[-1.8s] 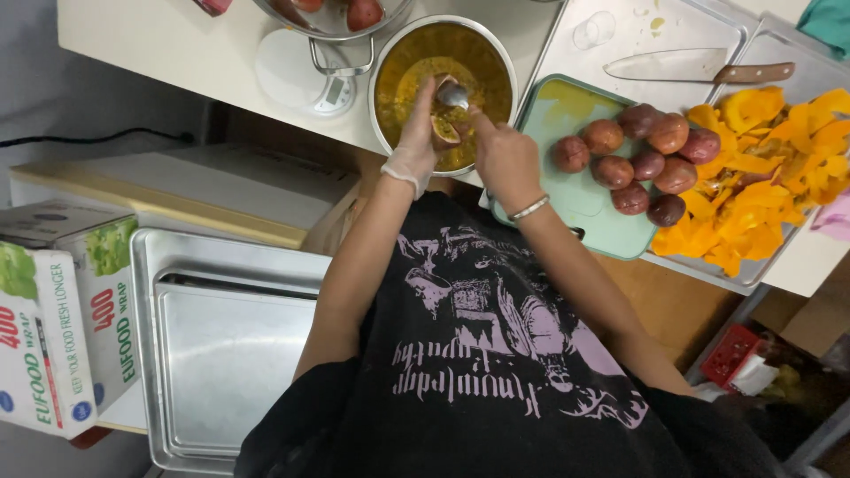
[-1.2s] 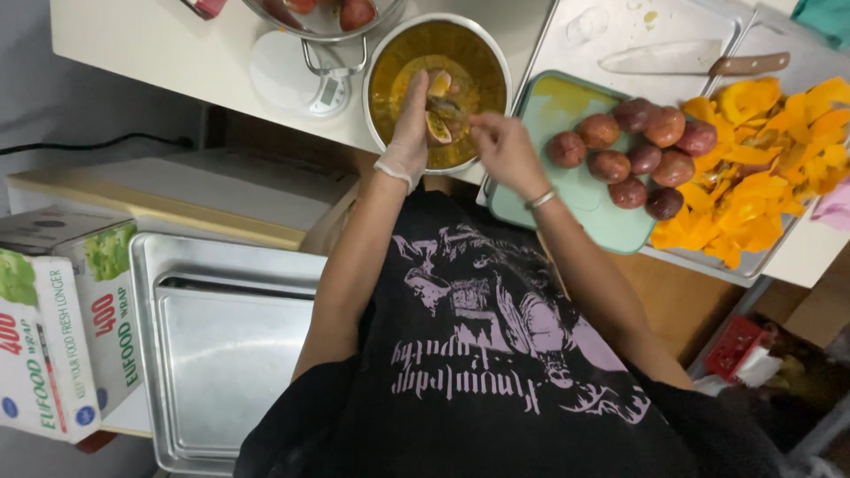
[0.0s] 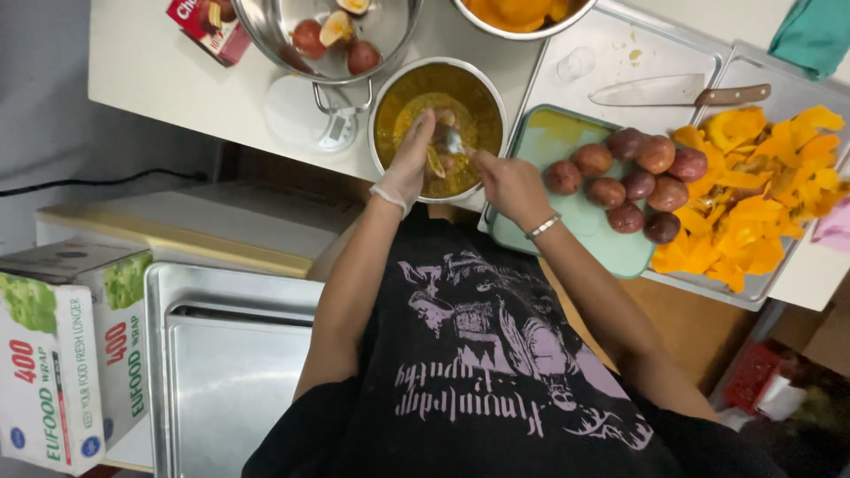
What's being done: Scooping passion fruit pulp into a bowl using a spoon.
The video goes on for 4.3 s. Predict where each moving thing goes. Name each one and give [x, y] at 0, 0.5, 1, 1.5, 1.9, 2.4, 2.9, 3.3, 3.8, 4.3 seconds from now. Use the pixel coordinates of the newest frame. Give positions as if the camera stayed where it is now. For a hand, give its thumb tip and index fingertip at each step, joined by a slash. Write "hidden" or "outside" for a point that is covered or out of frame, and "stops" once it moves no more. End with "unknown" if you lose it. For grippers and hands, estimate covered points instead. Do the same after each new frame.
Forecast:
halved passion fruit: [440, 141] [439, 136] [434, 130] [429, 134] [432, 135] [426, 135] [422, 135] [426, 126] [418, 128] [411, 125]
left hand: [430, 104]/[451, 110] [425, 104]/[445, 106] [419, 98]/[439, 93] [419, 105]/[440, 105] [417, 106]/[442, 108] [414, 108]/[432, 105] [406, 105]/[425, 100] [410, 100]/[432, 97] [386, 105]/[430, 99] [391, 94]/[405, 91]
right hand: [481, 168]/[472, 157] [479, 166]/[470, 151] [476, 162]/[467, 153] [469, 164]/[462, 152] [480, 178]/[458, 158] [488, 169]/[471, 149] [494, 168]/[481, 150] [478, 161]/[467, 142] [476, 162]/[463, 145] [489, 157]/[482, 142]

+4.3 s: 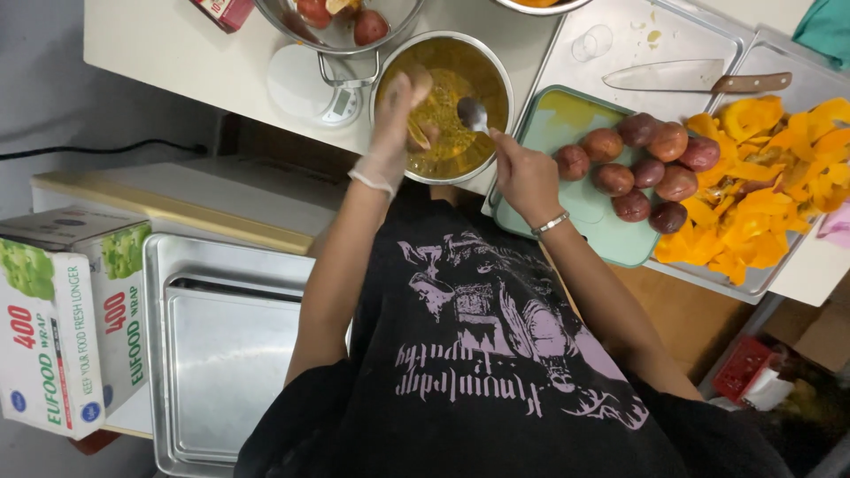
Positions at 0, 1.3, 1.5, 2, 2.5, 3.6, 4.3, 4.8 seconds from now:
metal spoon: [478, 121] [458, 128] [455, 138] [451, 140] [449, 121] [464, 139] [465, 138] [475, 139]
halved passion fruit: [421, 112] [440, 119] [438, 114] [431, 114] [431, 109] [422, 95] [438, 98] [418, 89]
left hand: [402, 78]/[416, 76] [435, 96]/[451, 97] [425, 94]/[444, 97] [421, 94]/[437, 99] [404, 84]/[435, 89] [399, 65]/[422, 51] [421, 64]/[443, 50] [401, 59]/[418, 44]
right hand: [498, 148]/[492, 133] [477, 151]/[470, 138] [475, 161]/[466, 148] [472, 160]/[464, 150] [471, 146]/[465, 138] [489, 161]/[481, 151] [492, 162]/[486, 150] [497, 163]/[489, 145]

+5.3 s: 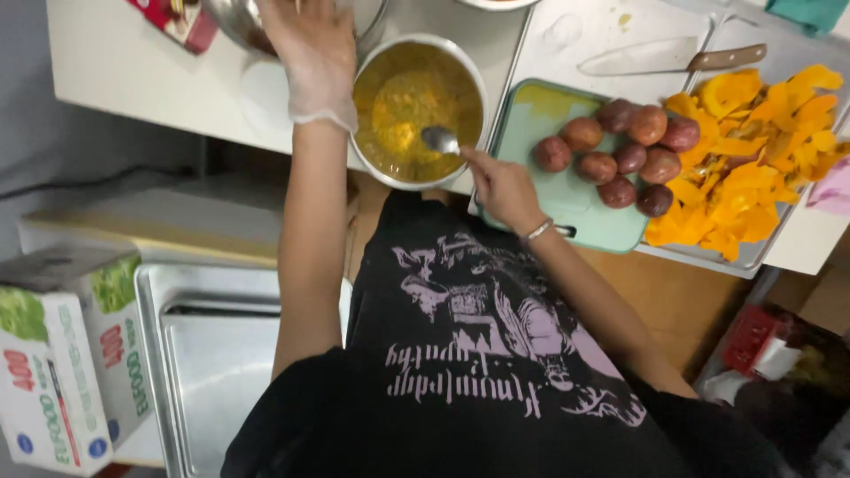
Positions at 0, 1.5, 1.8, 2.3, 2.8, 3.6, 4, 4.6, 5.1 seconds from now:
metal spoon: [448, 143] [447, 118] [448, 127] [427, 141] [418, 115] [423, 111] [424, 114] [426, 125] [424, 132]
dark red passion fruit: [552, 154] [403, 102] [413, 110] [410, 113] [416, 119] [418, 120] [411, 118] [415, 114] [411, 106]
left hand: [267, 1]/outside [392, 101]/[400, 86] [412, 117]/[406, 86] [386, 85]/[410, 89] [386, 89]/[409, 91] [391, 86]/[410, 86] [389, 84]/[407, 84] [393, 84]/[412, 82] [405, 82]/[418, 84]
right hand: [470, 167]/[461, 149] [474, 146]/[466, 137] [473, 147]/[463, 137] [450, 160]/[443, 149] [441, 141]/[436, 128] [446, 139]/[439, 125] [447, 142]/[440, 129] [446, 152]/[443, 139] [445, 154]/[436, 141]

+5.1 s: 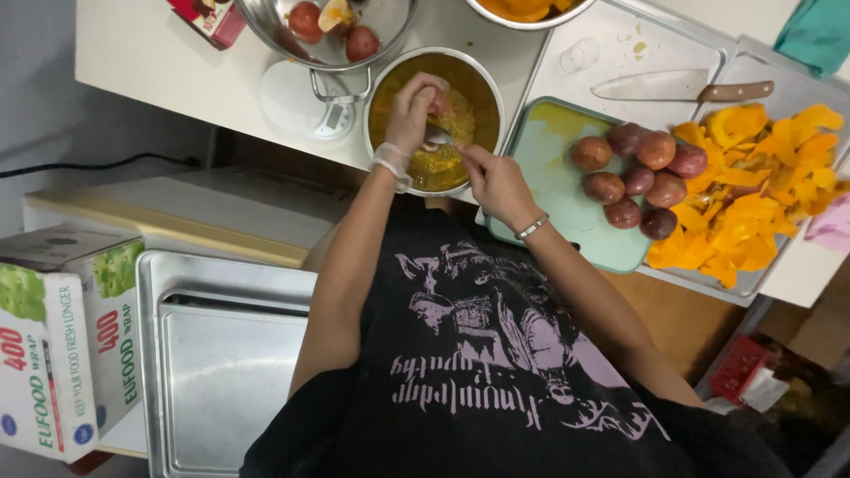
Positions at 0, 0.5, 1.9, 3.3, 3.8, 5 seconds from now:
metal spoon: [446, 139] [449, 148] [451, 152] stops
dark red passion fruit: [434, 114] [444, 114] [442, 136] [438, 139] [436, 137] [438, 131]
left hand: [431, 91]/[443, 94] [451, 96]/[454, 99] [454, 104]/[456, 118] [447, 98]/[449, 109] [443, 96]/[445, 106] [469, 116]/[450, 121]
right hand: [465, 162]/[457, 149] [466, 165]/[458, 153] [482, 177]/[467, 161] stops

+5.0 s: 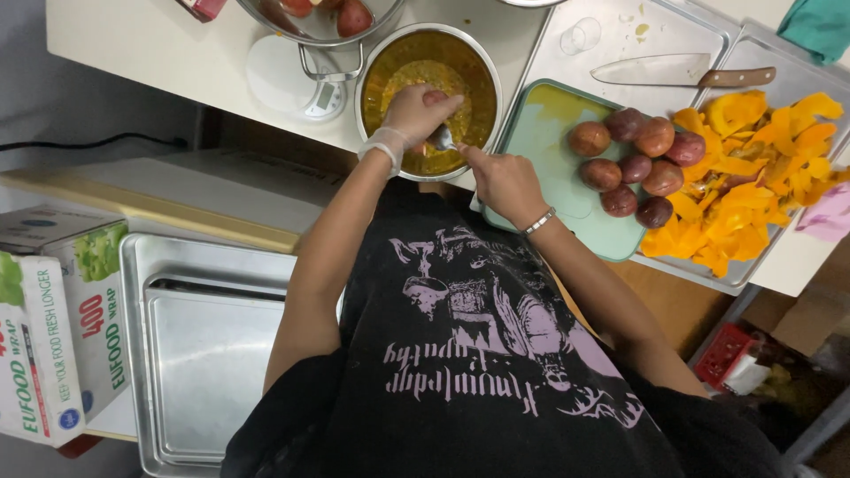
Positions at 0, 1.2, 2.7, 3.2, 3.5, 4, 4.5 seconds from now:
metal spoon: [449, 141] [455, 117] [472, 136] [469, 145] [467, 145] [499, 111] [487, 108]
dark red passion fruit: [430, 116] [435, 113] outside outside stops
orange-red passion fruit: [588, 138] [588, 138] [588, 138] [595, 125] [574, 130] [456, 90] [437, 92]
left hand: [462, 99]/[443, 104] [433, 66]/[440, 73] outside [593, 143]/[605, 116] [571, 155]/[602, 117] [447, 80]/[456, 70] [445, 97]/[445, 69]
right hand: [474, 163]/[461, 149] [475, 143]/[467, 129] [491, 165]/[488, 148] [490, 186]/[490, 176] [493, 187]/[494, 179] [521, 157]/[516, 143] [518, 138]/[508, 123]

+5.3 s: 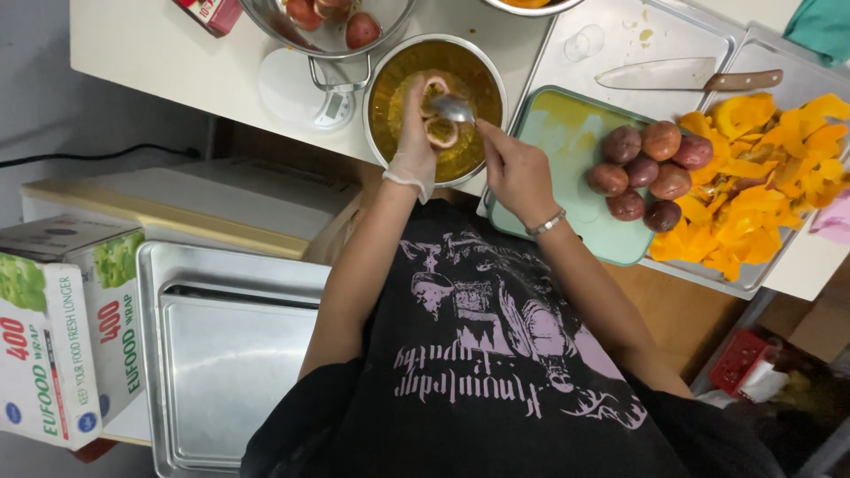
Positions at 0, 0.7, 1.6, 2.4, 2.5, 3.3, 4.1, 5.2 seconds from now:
metal spoon: [458, 113] [450, 122] [452, 117] [459, 97] [459, 111] [448, 129] [446, 130] [449, 148]
orange-red passion fruit: [438, 113] [432, 122] [440, 117] [446, 106] [445, 110] [433, 107] [433, 92] [440, 125]
left hand: [417, 81]/[440, 82] [418, 88]/[437, 91] [424, 79]/[445, 84] [436, 76]/[449, 76] [437, 79]/[449, 79] [419, 75]/[438, 79] [438, 77]/[445, 76] [456, 97]/[460, 107]
right hand: [486, 147]/[478, 122] [484, 146]/[471, 129] [489, 145]/[473, 125] [485, 144]/[477, 117] [477, 144]/[473, 131] [485, 162]/[464, 134] [479, 161]/[464, 140] [487, 174]/[467, 155]

